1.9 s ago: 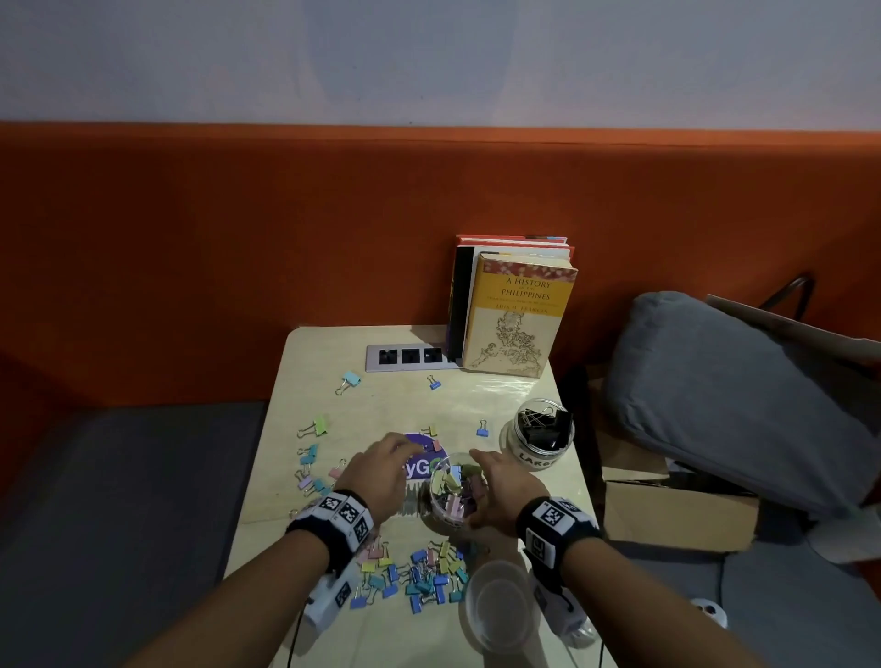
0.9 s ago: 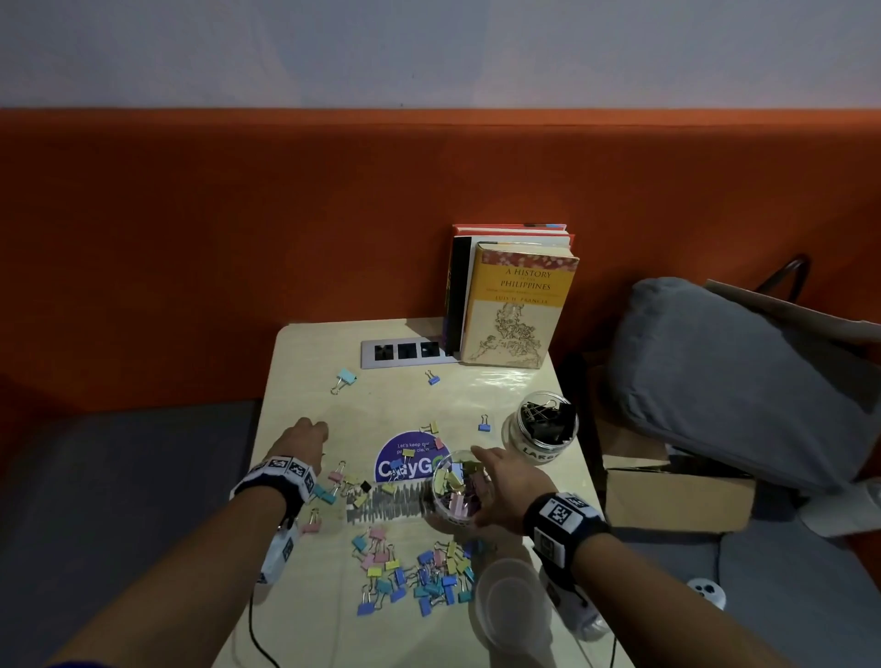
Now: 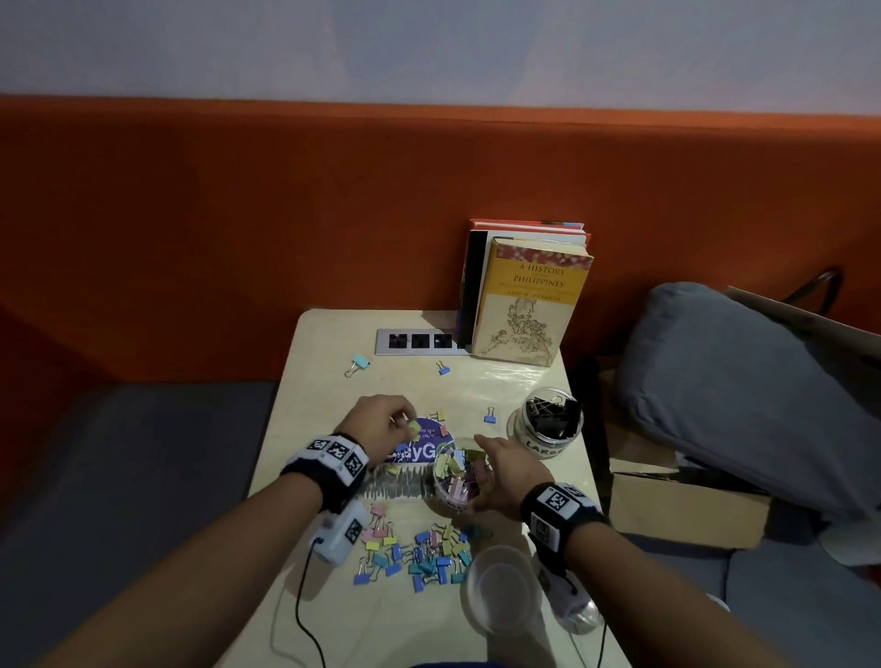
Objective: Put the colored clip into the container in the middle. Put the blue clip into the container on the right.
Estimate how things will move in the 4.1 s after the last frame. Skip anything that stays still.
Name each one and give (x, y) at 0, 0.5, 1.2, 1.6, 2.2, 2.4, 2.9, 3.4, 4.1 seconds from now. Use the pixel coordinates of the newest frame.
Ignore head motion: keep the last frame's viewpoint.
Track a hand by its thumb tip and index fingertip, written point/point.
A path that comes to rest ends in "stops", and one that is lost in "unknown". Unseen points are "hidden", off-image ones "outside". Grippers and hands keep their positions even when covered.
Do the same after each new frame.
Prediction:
clear jar of pastel binder clips: (461, 475) (463, 474) (475, 482) (493, 490) (549, 501) (570, 503) (564, 496) stops
small clear plastic jar: (578, 612) (578, 612) (578, 612) (578, 612) (578, 612) (578, 612) (578, 612) (578, 612) (519, 526)
left hand: (411, 428)/(412, 421) (431, 453)/(435, 431) (450, 498)/(449, 450) (402, 465)/(424, 454) (352, 490)/(361, 493) (450, 485)/(452, 488) (546, 511)/(543, 467) (514, 509)/(518, 509) (487, 555)/(507, 490)
right hand: (469, 504)/(478, 428) (481, 510)/(491, 422) (503, 504)/(503, 435) (506, 523)/(507, 449) (557, 535)/(559, 458) (580, 537)/(583, 464) (593, 528)/(590, 488) (634, 611)/(601, 552) (523, 571)/(513, 496)

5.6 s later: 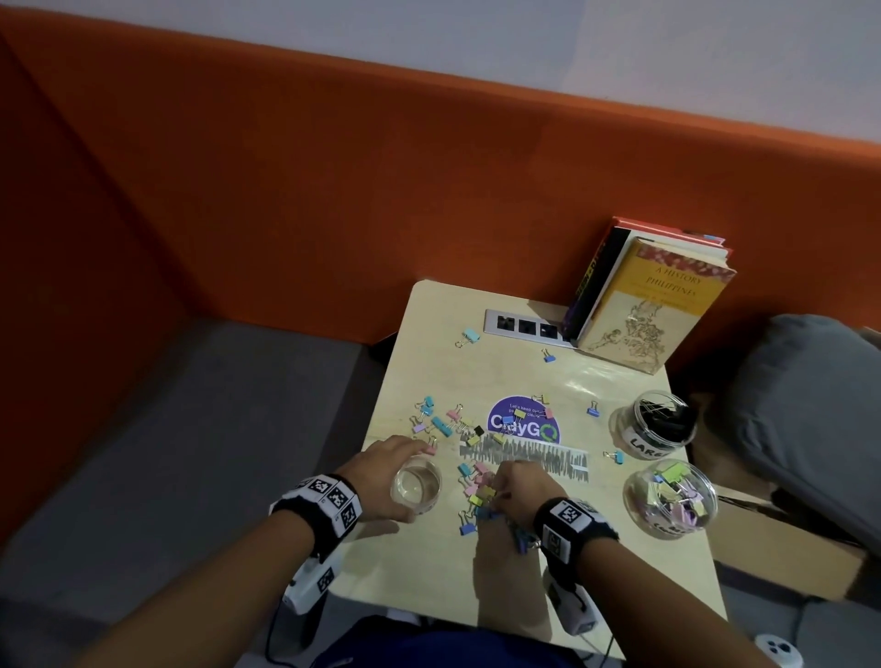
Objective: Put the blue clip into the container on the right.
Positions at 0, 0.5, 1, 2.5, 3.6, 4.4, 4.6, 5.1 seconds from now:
right hand: (497, 500)/(500, 485) (497, 491)/(495, 487) (513, 494)/(499, 474) (512, 500)/(506, 493) (497, 474)/(491, 476) (511, 502)/(507, 501) (488, 482)/(484, 478) (488, 495)/(480, 499)

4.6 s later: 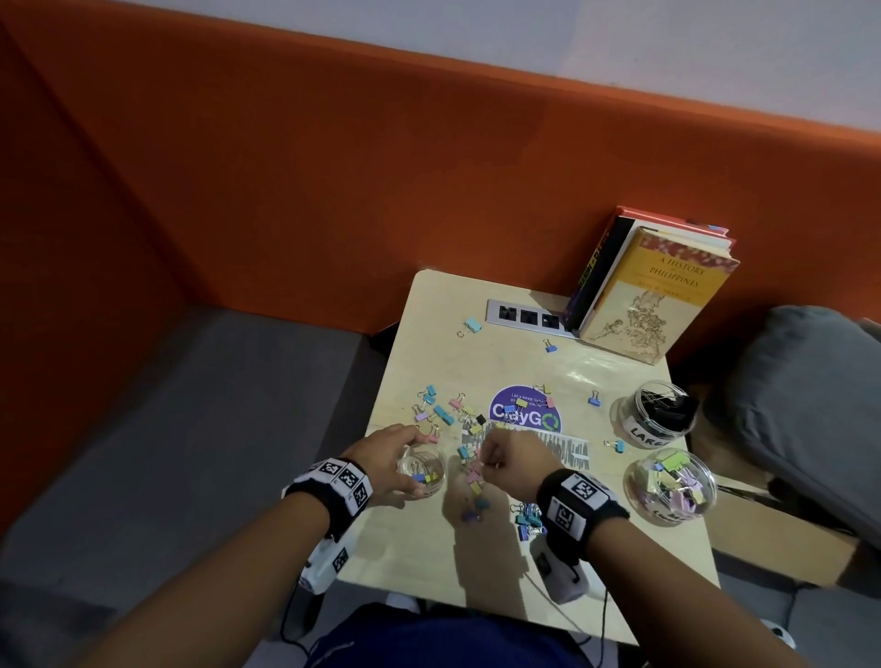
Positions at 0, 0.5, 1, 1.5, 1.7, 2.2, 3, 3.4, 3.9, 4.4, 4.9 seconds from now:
small blue binder clip: (468, 515) (468, 515) (468, 515) (468, 515) (468, 515) (468, 515) (468, 515) (470, 498) (473, 479) hidden hidden
right hand: (491, 470)/(487, 465) (490, 482)/(483, 486) (481, 509)/(487, 512) (469, 507)/(470, 501) (477, 512)/(476, 508) (488, 505)/(486, 505) (474, 480)/(464, 477) (465, 511)/(467, 501) (471, 492)/(469, 484) (469, 452)/(461, 451) (527, 509)/(532, 495)

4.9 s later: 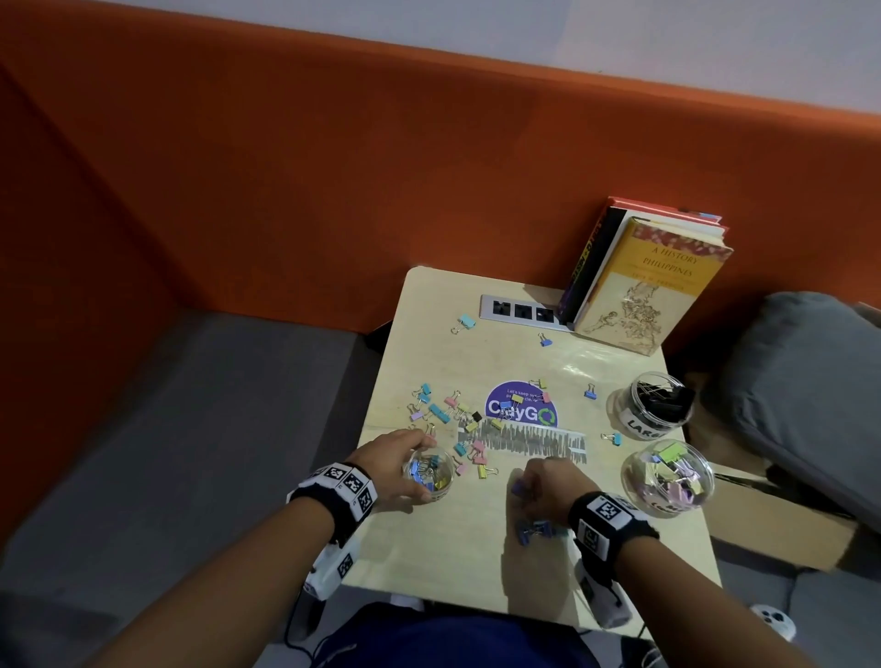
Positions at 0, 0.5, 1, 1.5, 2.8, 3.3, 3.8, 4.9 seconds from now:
right hand: (524, 505)/(530, 491) (514, 483)/(509, 466) (511, 481)/(508, 480) (501, 451)/(494, 457) (468, 445)/(468, 444) (516, 481)/(508, 464) (517, 479)/(508, 469) (512, 463)/(503, 446)

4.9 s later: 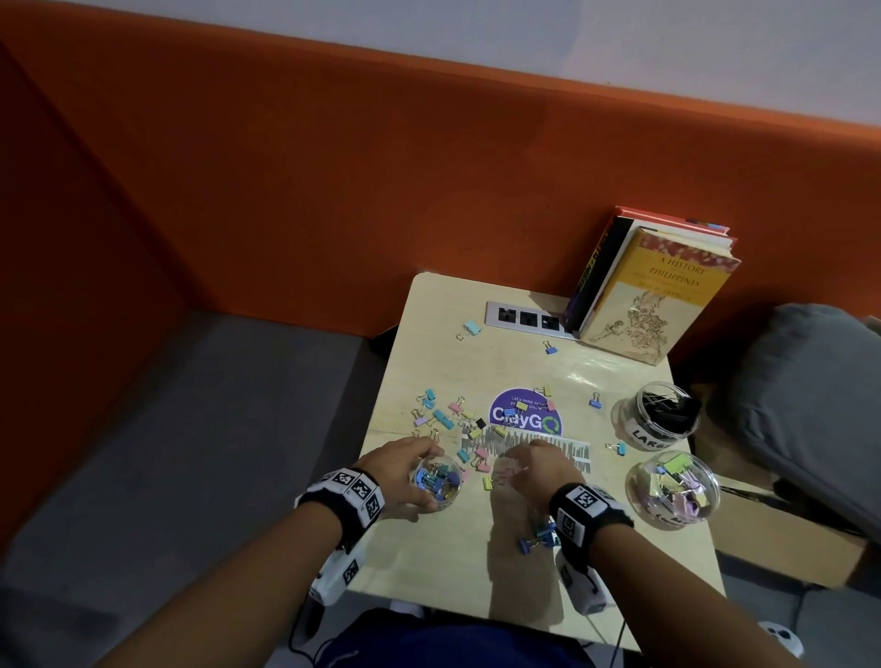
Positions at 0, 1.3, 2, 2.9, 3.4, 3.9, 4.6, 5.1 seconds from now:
right hand: (516, 471)/(507, 454) (505, 481)/(489, 471) (484, 489)/(476, 478) (464, 452)/(461, 448) (493, 473)/(481, 467) (495, 468)/(494, 471) (481, 451)/(474, 450) (504, 479)/(499, 477)

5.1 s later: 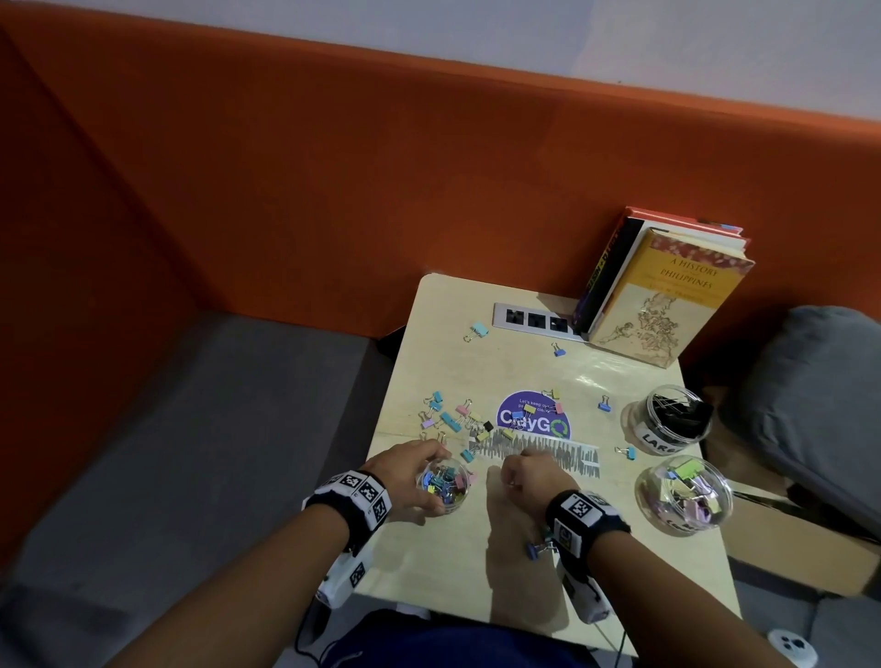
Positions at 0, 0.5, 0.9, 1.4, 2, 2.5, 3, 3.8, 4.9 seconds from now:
small clear plastic jar: (443, 485) (442, 486) (443, 486) (444, 484) (445, 483) (482, 492) (497, 490) stops
left hand: (447, 505)/(447, 454) (446, 504)/(448, 454) (445, 505)/(447, 454) (445, 506)/(448, 458) (447, 506)/(447, 461) (430, 479)/(443, 451) (425, 458)/(422, 453) (491, 467)/(491, 453) (407, 445)/(433, 428)
right hand: (512, 483)/(507, 480) (513, 476)/(506, 470) (517, 486)/(510, 485) (523, 478)/(506, 478) (477, 484)/(463, 450) (483, 517)/(483, 464) (497, 512)/(500, 461) stops

